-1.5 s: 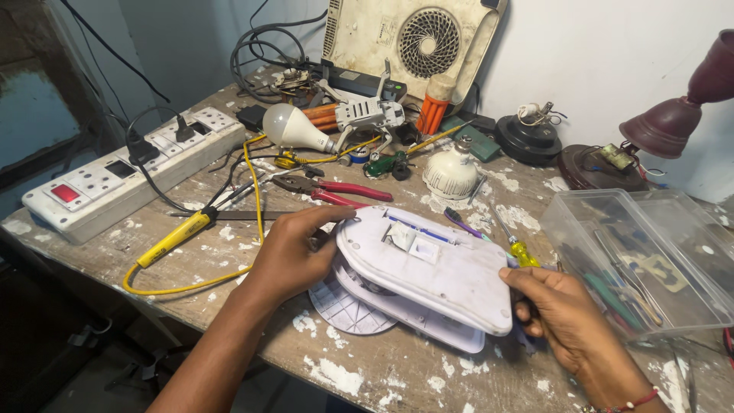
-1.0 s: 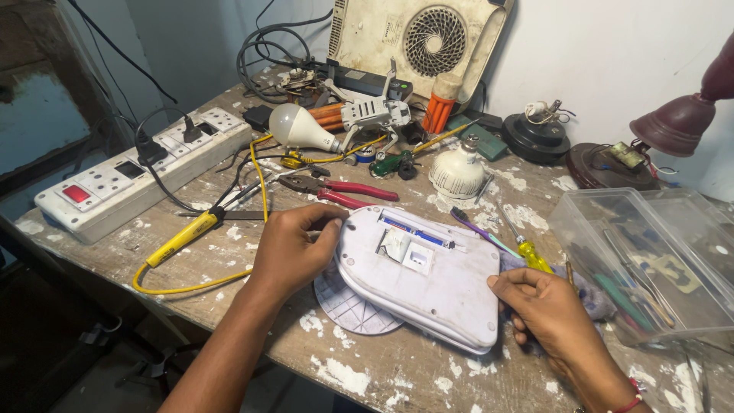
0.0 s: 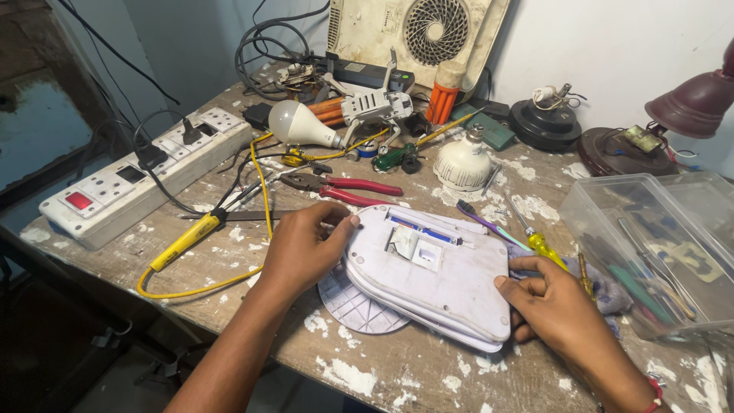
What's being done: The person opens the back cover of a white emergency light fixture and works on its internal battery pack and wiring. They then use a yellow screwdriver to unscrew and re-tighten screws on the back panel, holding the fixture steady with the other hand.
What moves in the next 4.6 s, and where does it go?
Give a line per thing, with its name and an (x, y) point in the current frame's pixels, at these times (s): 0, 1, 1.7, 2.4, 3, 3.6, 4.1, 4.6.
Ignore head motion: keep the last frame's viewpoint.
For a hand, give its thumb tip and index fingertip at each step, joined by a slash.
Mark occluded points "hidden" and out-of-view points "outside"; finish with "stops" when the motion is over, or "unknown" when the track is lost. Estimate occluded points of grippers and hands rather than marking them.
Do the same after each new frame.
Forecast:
white emergency light fixture: (427, 273) (428, 268) (435, 259) (443, 269) (430, 270) (448, 252) (428, 217) (417, 212)
left hand: (352, 221)/(347, 216) (356, 217)/(356, 215) (363, 198)/(360, 205) (381, 197)/(383, 208) (375, 201)/(372, 202) (372, 202)/(375, 211) (346, 191)/(345, 209) (316, 237)/(300, 237)
right hand: (497, 279)/(507, 271) (503, 279)/(502, 252) (516, 270)/(517, 249) (522, 273)/(530, 259) (505, 284)/(512, 258) (529, 250)/(517, 240) (488, 197)/(471, 197) (479, 195)/(458, 193)

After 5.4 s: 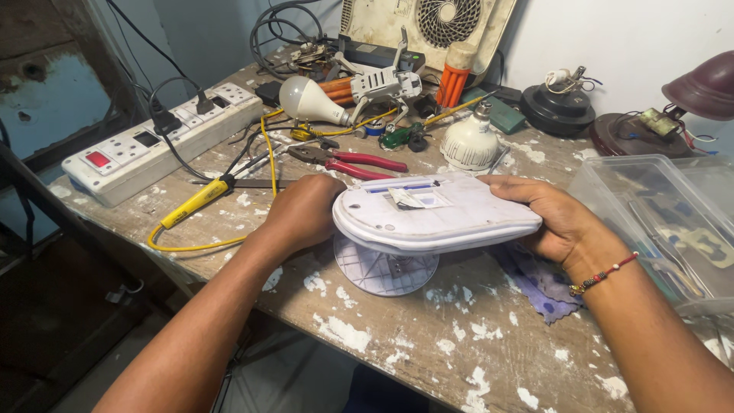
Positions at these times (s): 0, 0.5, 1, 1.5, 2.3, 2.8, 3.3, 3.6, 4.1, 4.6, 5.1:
white emergency light fixture: (435, 213) (439, 210) (435, 215) (437, 228) (447, 236) (455, 267) (445, 256) (444, 246) (439, 242) (439, 243) (436, 249)
left hand: (350, 211)/(342, 207) (348, 212)/(334, 208) (330, 229)/(313, 233) (343, 223)/(326, 223) (348, 245)/(331, 250) (351, 258)/(337, 264) (353, 221)/(355, 234) (369, 285)/(356, 200) (372, 283)/(355, 194) (361, 287)/(348, 190) (354, 214)/(354, 223)
right hand: (495, 187)/(473, 183) (501, 188)/(477, 185) (497, 188)/(474, 183) (501, 196)/(482, 181) (516, 209)/(500, 192) (532, 248)/(520, 221) (525, 246)/(511, 228) (524, 243)/(512, 225) (512, 242)/(511, 222) (510, 244)/(507, 226) (506, 246)/(505, 222)

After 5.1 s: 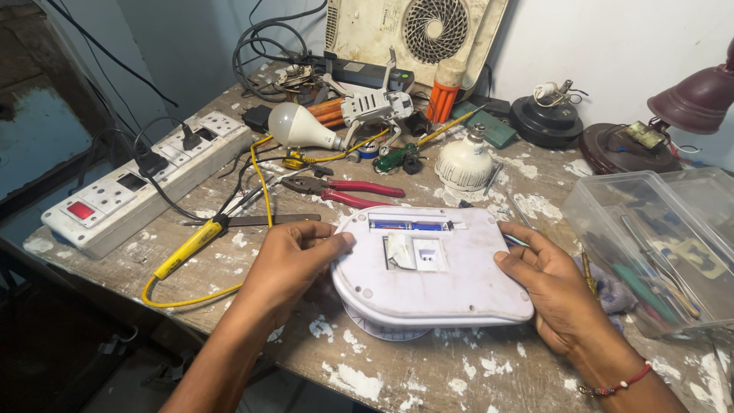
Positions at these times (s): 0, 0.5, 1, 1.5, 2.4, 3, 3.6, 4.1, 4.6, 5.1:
white emergency light fixture: (431, 266) (425, 270) (425, 272) (407, 267) (442, 253) (447, 233) (448, 221) (440, 236) (432, 265) (430, 282)
left hand: (348, 238)/(348, 245) (342, 248)/(339, 247) (347, 223)/(348, 238) (342, 216)/(347, 220) (372, 232)/(361, 204) (371, 247)/(348, 200) (370, 236)/(354, 206) (363, 265)/(339, 210) (363, 322)/(347, 230) (359, 298)/(343, 238)
right hand: (500, 258)/(497, 232) (500, 244)/(497, 227) (500, 214)/(475, 223) (476, 225)/(478, 210) (497, 229)/(486, 214) (503, 222)/(478, 220) (507, 211)/(483, 214) (499, 215)/(477, 210) (491, 237)/(472, 215) (496, 254)/(476, 227)

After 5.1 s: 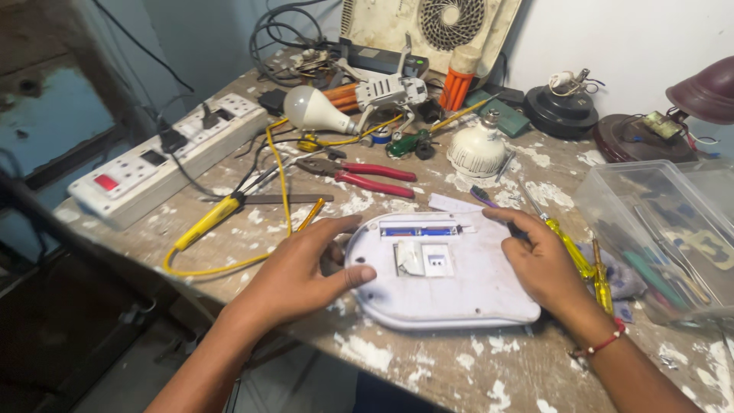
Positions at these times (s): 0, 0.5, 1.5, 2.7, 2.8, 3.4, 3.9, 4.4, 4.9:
white emergency light fixture: (440, 270) (439, 304) (439, 317) (436, 314) (436, 314) (433, 316) (443, 316) (436, 318) (432, 301)
left hand: (370, 281)/(355, 222) (387, 270)/(378, 238) (389, 285)/(378, 252) (384, 282)/(371, 251) (385, 280)/(372, 249) (385, 282)/(373, 252) (389, 284)/(378, 251) (385, 285)/(375, 255) (387, 282)/(379, 236)
right hand: (507, 245)/(487, 217) (516, 278)/(495, 239) (522, 305)/(507, 258) (519, 303)/(509, 255) (518, 304)/(508, 255) (519, 309)/(508, 260) (525, 307)/(514, 257) (518, 306)/(505, 260) (461, 308)/(454, 269)

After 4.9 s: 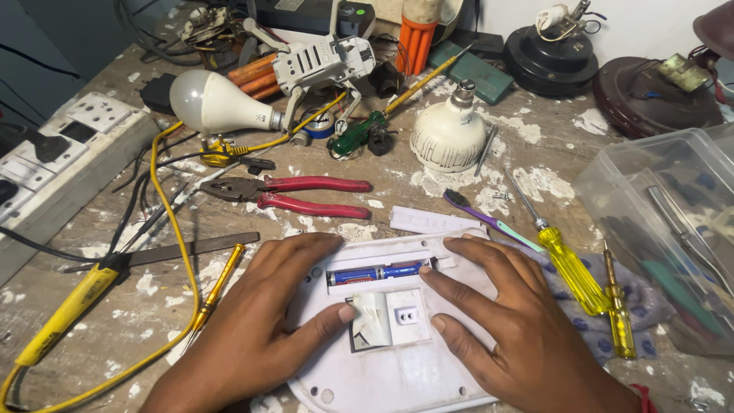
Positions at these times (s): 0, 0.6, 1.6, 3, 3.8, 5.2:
white emergency light fixture: (404, 321) (400, 318) (396, 306) (410, 308) (408, 313) (412, 300)
left hand: (345, 308)/(332, 245) (343, 299)/(330, 231) (357, 374)/(334, 233) (409, 251)/(395, 228) (409, 256)/(399, 225) (408, 226)/(402, 192)
right hand: (440, 324)/(427, 276) (437, 311)/(423, 264) (437, 299)/(431, 246) (515, 237)/(514, 219) (482, 295)/(483, 265) (553, 235)/(559, 209)

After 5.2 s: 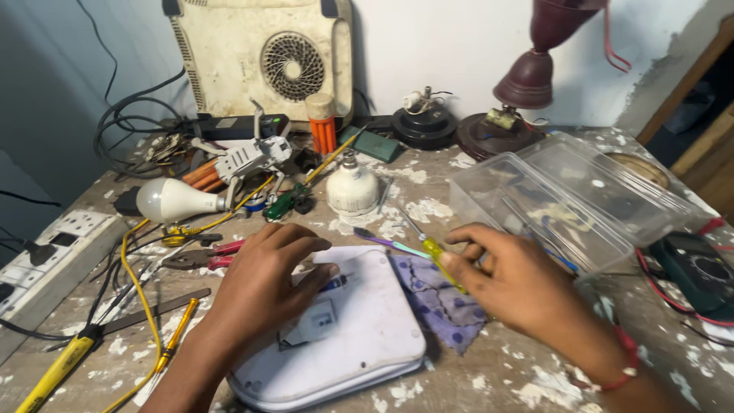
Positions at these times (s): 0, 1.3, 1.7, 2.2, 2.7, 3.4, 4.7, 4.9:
white emergency light fixture: (330, 327) (330, 327) (330, 327) (330, 327) (330, 327) (330, 327) (343, 319) (352, 315)
small metal screws: (548, 342) (548, 342) (545, 336) (560, 322) (470, 334) hidden hidden hidden
left hand: (331, 275)/(324, 250) (489, 336)/(475, 315) (491, 337)/(477, 314) (516, 337)/(507, 308) (457, 323)/(456, 314) (300, 288)/(297, 277) (277, 309)/(260, 322) (275, 307)/(259, 321)
right hand: (443, 259)/(450, 239) (512, 337)/(519, 334) (512, 335)/(518, 330) (533, 319)/(542, 314) (471, 301)/(470, 305) (383, 283)/(376, 286) (453, 267)/(450, 280) (444, 302)/(464, 312)

